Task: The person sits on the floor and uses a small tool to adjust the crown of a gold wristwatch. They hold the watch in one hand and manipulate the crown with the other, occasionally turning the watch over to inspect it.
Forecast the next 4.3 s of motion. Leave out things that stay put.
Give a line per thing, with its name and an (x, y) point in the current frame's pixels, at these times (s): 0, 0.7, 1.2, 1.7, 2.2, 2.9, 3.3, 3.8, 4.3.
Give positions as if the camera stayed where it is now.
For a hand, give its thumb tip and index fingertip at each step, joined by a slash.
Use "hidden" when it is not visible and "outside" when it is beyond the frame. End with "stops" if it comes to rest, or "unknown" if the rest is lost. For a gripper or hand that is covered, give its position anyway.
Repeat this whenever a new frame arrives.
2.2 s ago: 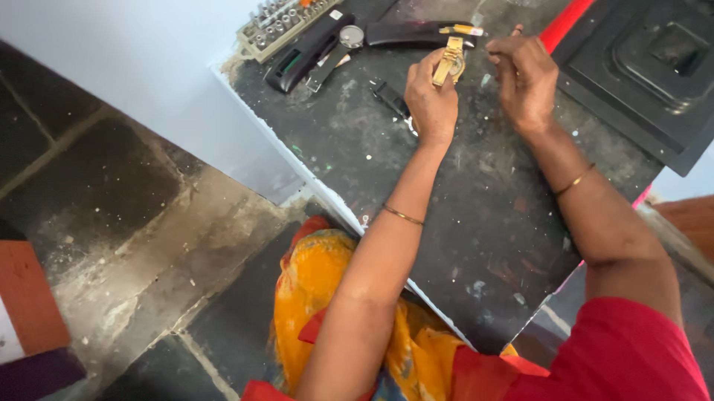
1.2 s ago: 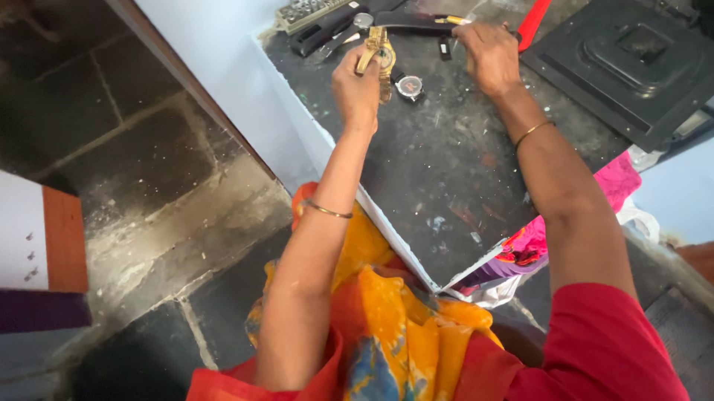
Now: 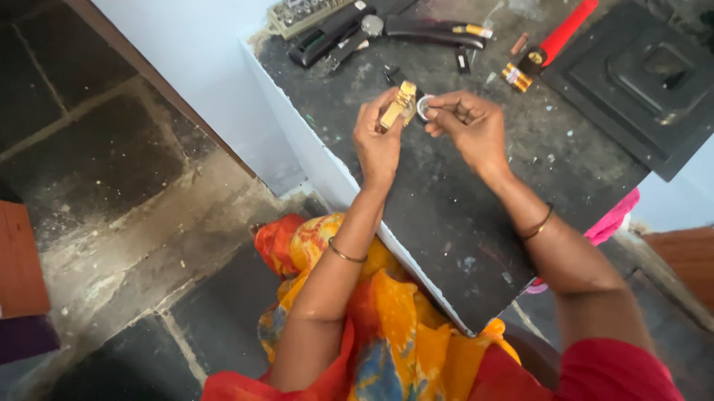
right hand: (433, 110)/(430, 102) (424, 113)/(423, 106) (419, 117)/(419, 112) (418, 118)/(416, 112) stops

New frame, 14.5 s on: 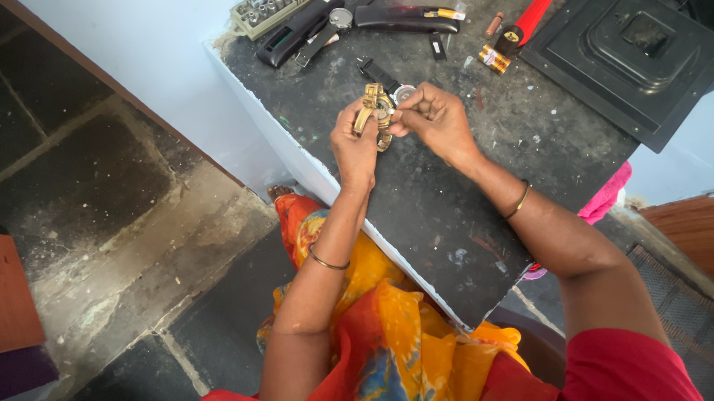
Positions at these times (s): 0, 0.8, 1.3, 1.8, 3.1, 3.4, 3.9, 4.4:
left hand: (374, 116)/(371, 98) (378, 120)/(368, 93) (377, 117)/(370, 108) (382, 119)/(376, 109) (388, 115)/(380, 97) (385, 115)/(386, 102) (385, 111)/(385, 108) (394, 115)/(388, 108)
right hand: (403, 112)/(403, 109) (399, 115)/(390, 107) (407, 110)/(397, 94) (394, 117)/(390, 115) (402, 108)/(396, 109) (400, 114)/(393, 113) (398, 116)/(393, 118) (402, 115)/(398, 119)

